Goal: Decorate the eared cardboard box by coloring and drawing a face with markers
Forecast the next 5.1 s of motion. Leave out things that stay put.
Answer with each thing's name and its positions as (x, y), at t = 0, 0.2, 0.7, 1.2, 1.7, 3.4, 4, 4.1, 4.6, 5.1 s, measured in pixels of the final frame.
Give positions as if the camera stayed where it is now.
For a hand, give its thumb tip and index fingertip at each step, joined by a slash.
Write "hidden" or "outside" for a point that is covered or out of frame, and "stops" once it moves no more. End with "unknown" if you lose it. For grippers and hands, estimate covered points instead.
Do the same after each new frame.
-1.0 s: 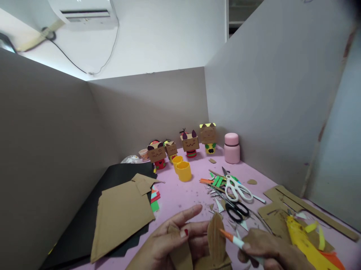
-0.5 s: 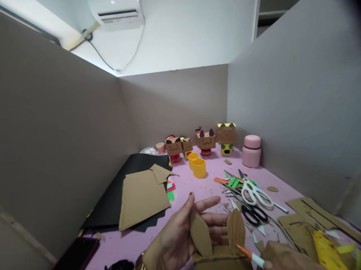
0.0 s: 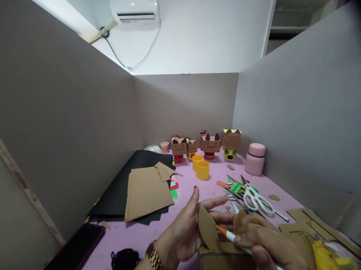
white marker with orange tip: (232, 237) (228, 239) (235, 245) (237, 258) (232, 248) hidden (222, 225) (226, 228) (229, 256) (222, 241)
plain cardboard box with long ears: (223, 254) (222, 255) (223, 257) (224, 259) (222, 258) (218, 257) stops
left hand: (196, 187)/(228, 202) (197, 189)/(229, 204) (204, 194)/(230, 207) (204, 192)/(232, 209) (204, 191)/(233, 209) (198, 189)/(232, 208) (198, 189)/(231, 208) (198, 190)/(233, 209) stops
right hand: (254, 256)/(237, 253) (239, 258)/(226, 241) (255, 255)/(242, 255) (251, 257)/(246, 261) (247, 253)/(237, 256) unknown

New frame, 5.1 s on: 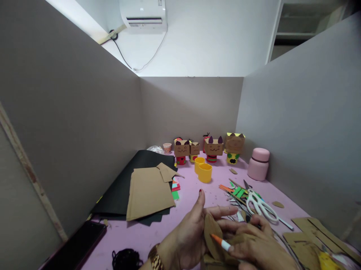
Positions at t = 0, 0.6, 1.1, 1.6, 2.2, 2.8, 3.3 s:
white marker with orange tip: (227, 246) (225, 237) (234, 260) (228, 252) (222, 244) (231, 233) (241, 257)
right hand: outside/(229, 261) (235, 269)/(223, 248) outside/(237, 266) unknown

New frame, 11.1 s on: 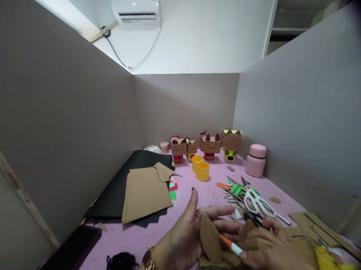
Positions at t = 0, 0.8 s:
right hand: (249, 267)/(238, 264) outside/(234, 261)

